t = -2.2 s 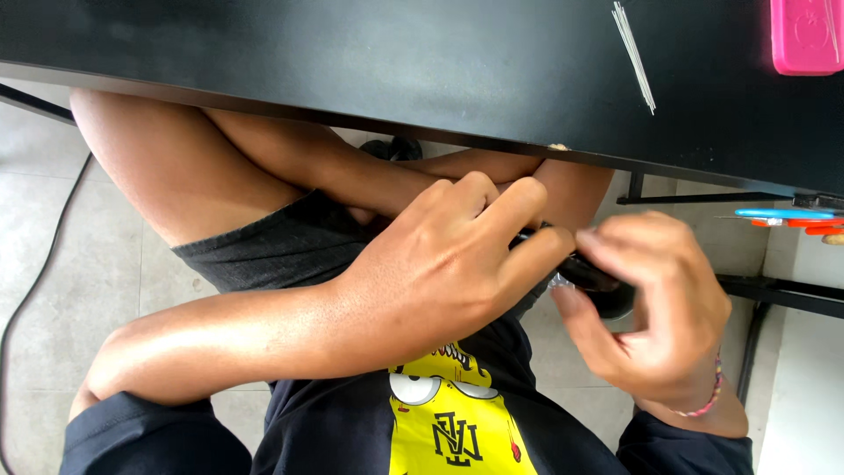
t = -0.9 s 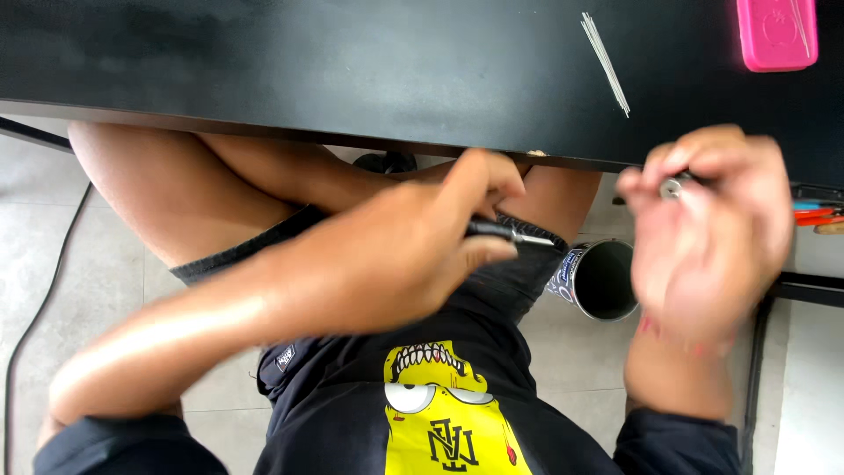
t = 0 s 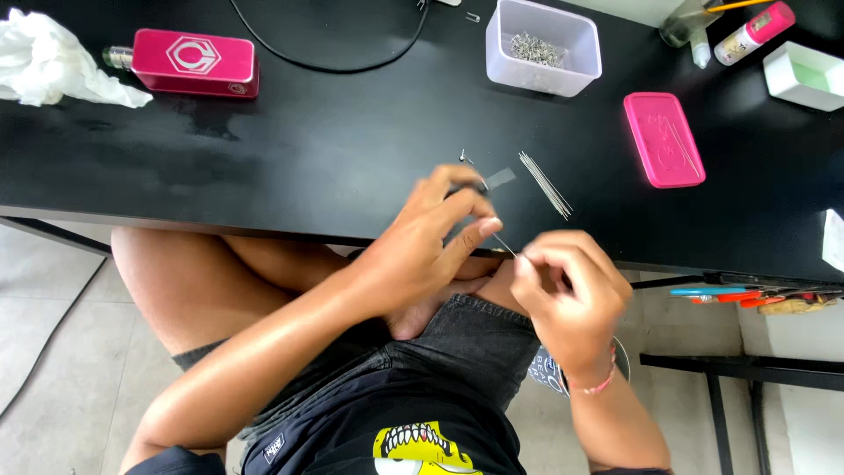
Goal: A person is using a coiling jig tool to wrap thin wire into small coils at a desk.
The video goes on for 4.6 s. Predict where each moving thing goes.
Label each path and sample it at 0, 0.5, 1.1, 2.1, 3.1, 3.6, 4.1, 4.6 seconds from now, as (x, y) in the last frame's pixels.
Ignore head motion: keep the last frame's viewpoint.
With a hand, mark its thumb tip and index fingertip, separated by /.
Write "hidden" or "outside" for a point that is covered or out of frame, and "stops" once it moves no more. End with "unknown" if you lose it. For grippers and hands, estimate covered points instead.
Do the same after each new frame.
black coiling jig body with metal rod: (470, 187) (499, 334) (499, 366) (480, 314) (488, 313) (489, 312) (476, 306) (472, 308)
black coiling jig cap: (564, 280) (575, 354) (574, 394) (542, 302) (535, 323) (528, 331) (524, 329) (526, 341)
thin coil wire: (505, 245) (516, 296) (531, 368) (521, 280) (511, 338) (506, 365) (523, 305) hidden
left hand: (491, 226)/(488, 228) (476, 320)/(474, 314) (483, 349)/(479, 338) (484, 324)/(506, 300) (492, 318)/(506, 307) (485, 302)/(495, 304) (475, 303)/(484, 314) (477, 299)/(483, 322)
right hand: (526, 250)/(527, 268) (581, 304)/(583, 324) (561, 353)/(588, 374) (550, 311)/(541, 288) (523, 331)/(533, 313) (569, 344)/(498, 296) (510, 339)/(522, 339) (543, 326)/(517, 296)

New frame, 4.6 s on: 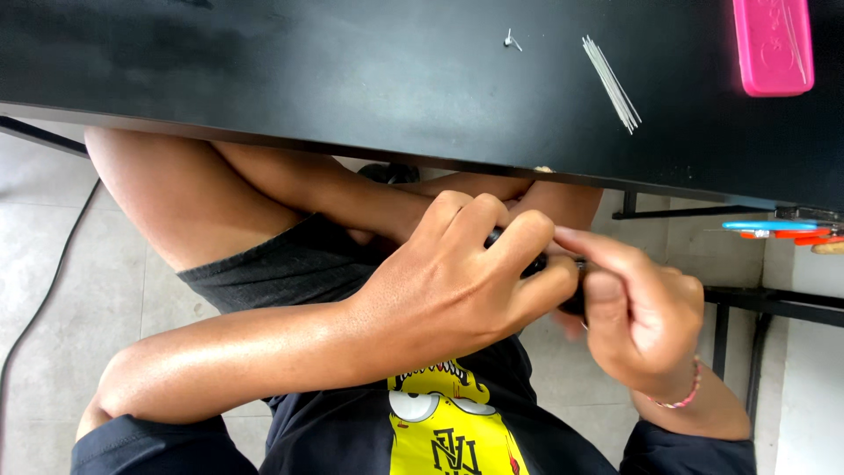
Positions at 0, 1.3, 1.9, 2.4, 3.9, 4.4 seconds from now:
black coiling jig body with metal rod: (514, 252) (510, 247) (512, 247) (514, 246) (482, 239) (492, 151)
black coiling jig cap: (574, 290) (583, 286) (568, 279) (584, 288) (594, 282) (672, 155)
left hand: (523, 240)/(527, 270) (524, 238)/(535, 256) (526, 238)/(511, 267) (516, 239)/(537, 251) (594, 375)/(580, 282) (492, 168)/(490, 141)
right hand: (600, 276)/(566, 234) (565, 284)/(566, 226) (586, 282)/(615, 230) (559, 293)/(570, 232) (613, 281)/(557, 218) (642, 120)/(632, 103)

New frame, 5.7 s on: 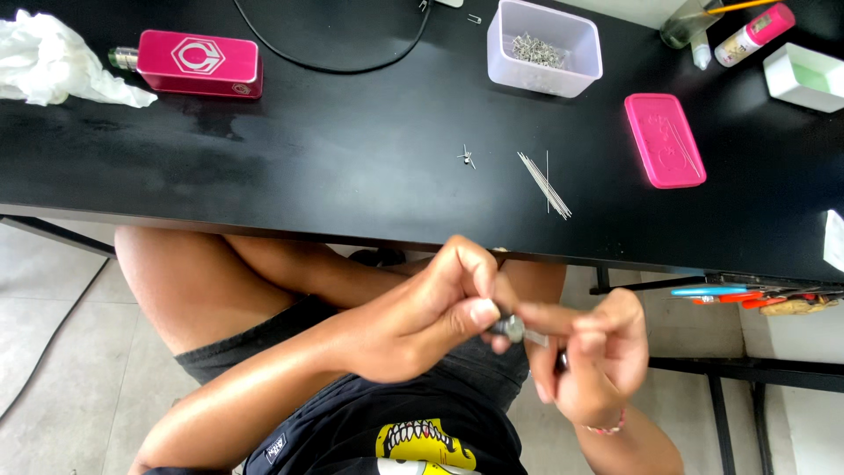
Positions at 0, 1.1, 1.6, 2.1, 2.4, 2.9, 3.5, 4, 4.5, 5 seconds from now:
black coiling jig body with metal rod: (505, 326) (493, 316) (498, 317) (506, 321) (500, 314) (489, 298) (462, 293) (482, 308) stops
black coiling jig cap: (563, 359) hidden (568, 326) (548, 326) (536, 326) (531, 317) (534, 339) (542, 334) (529, 335) hidden
left hand: (487, 309)/(481, 300) (496, 322)/(528, 307) (508, 328)/(521, 308) (510, 331)/(524, 311) (502, 315)/(511, 297) (481, 281)/(481, 310) (486, 298)/(483, 326) (515, 312)/(521, 302) (498, 299)/(492, 316) (512, 309)/(522, 302)
right hand: (588, 340)/(585, 337) (580, 288)/(575, 309) (571, 329)/(563, 321) (525, 342)/(564, 310) (529, 283)/(546, 364) (522, 324)/(544, 321) (555, 307)/(539, 280) (540, 341)/(516, 280) (543, 333)/(558, 283) (539, 334)/(523, 281)

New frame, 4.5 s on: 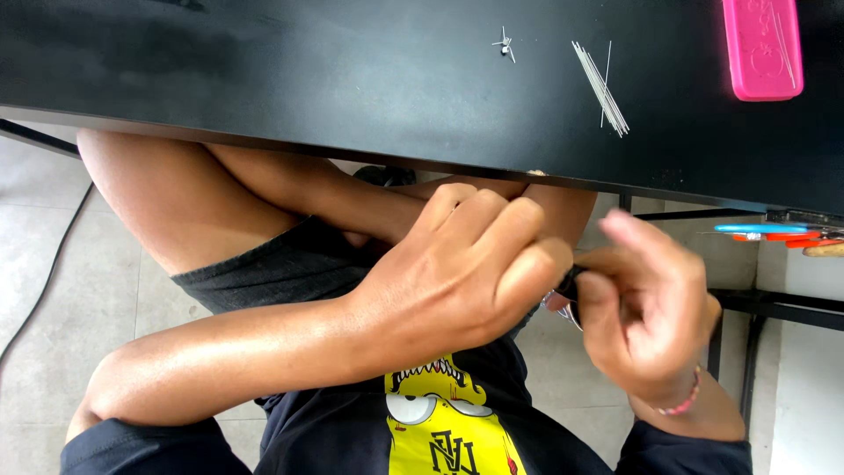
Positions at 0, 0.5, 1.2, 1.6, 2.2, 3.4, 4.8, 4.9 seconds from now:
black coiling jig body with metal rod: (514, 249) (513, 250) (517, 253) (513, 251) (493, 230) (495, 217) (567, 303) (569, 315)
black coiling jig cap: (570, 281) hidden hidden hidden (576, 286) (661, 176) (616, 318) (613, 326)
thin coil wire: hidden hidden hidden hidden hidden (516, 226) (522, 33) (522, 33)
left hand: (540, 240)/(529, 260) (557, 253)/(571, 244) (573, 266)/(557, 271) (541, 241)/(562, 250) (569, 260)/(526, 271) (502, 264)/(501, 208) (548, 275)/(543, 262) (551, 285)/(545, 275)
right hand: (589, 281)/(619, 218) (584, 282)/(568, 212) (604, 263)/(570, 224) (597, 294)/(571, 212) (603, 271)/(598, 227) (630, 179)/(617, 164) (640, 313)/(649, 305) (636, 326)/(603, 312)

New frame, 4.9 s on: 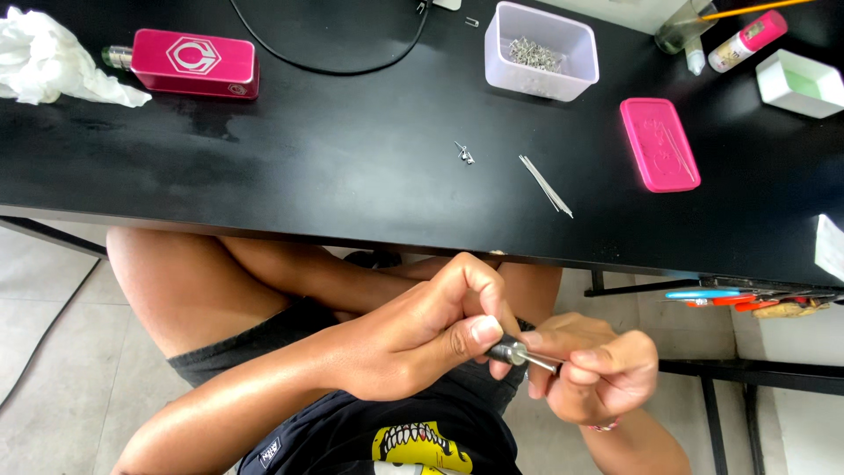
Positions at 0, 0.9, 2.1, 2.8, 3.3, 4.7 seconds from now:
black coiling jig body with metal rod: (506, 350) (505, 319) (492, 313) (486, 304) hidden (482, 311)
black coiling jig cap: (557, 371) hidden (545, 322) (532, 321) (526, 327) (533, 350)
thin coil wire: (547, 358) hidden (509, 273) hidden hidden hidden
left hand: (489, 327)/(491, 325) (505, 324)/(538, 315) (497, 310)/(512, 301) (490, 287)/(492, 303) (487, 293)/(488, 309) (491, 302)/(494, 325)
right hand: (572, 368)/(549, 361) (570, 289)/(564, 324) (535, 328)/(539, 309) (523, 335)/(539, 327) (540, 314)/(554, 277) (547, 331)/(525, 302)

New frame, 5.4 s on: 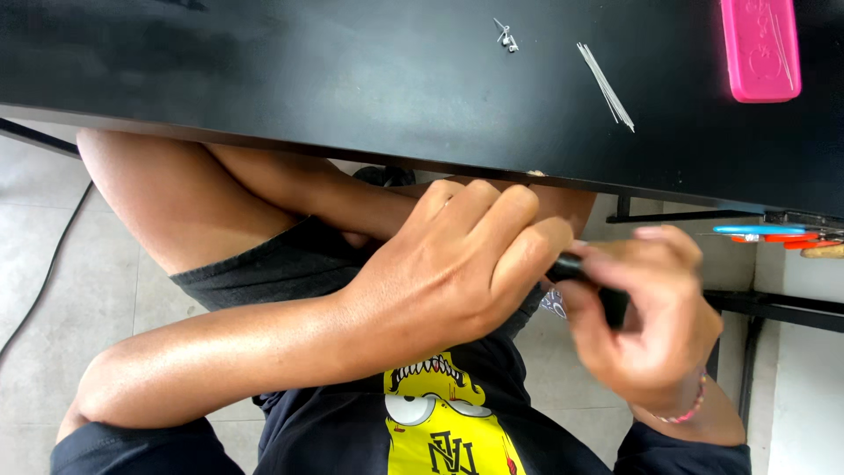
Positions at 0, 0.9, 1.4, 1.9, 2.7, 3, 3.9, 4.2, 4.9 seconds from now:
black coiling jig body with metal rod: hidden (521, 245) (518, 247) (497, 239) (481, 89) (478, 56) (556, 295) (566, 309) (562, 280)
black coiling jig cap: (570, 269) (582, 278) (583, 305) (595, 281) (649, 111) (652, 113) (612, 318) hidden hidden
thin coil wire: hidden hidden hidden hidden (551, 43) outside stops
thin coil wire: hidden hidden hidden hidden hidden (615, 56) (601, 294) (598, 313) hidden
left hand: (527, 228)/(545, 232) (529, 236)/(530, 253) (560, 248)/(547, 265) (582, 305)/(598, 284) (506, 106)/(464, 3) (505, 85)/(470, 42) (540, 264)/(532, 263) (547, 280)/(543, 277) (556, 285)/(599, 275)
right hand: (562, 279)/(596, 262) (573, 299)/(591, 243) (607, 266)/(569, 227) (639, 241)/(538, 211) (612, 96)/(639, 78) (641, 81)/(643, 93) (652, 309)/(648, 309) (631, 332)/(591, 310) (641, 253)/(630, 276)

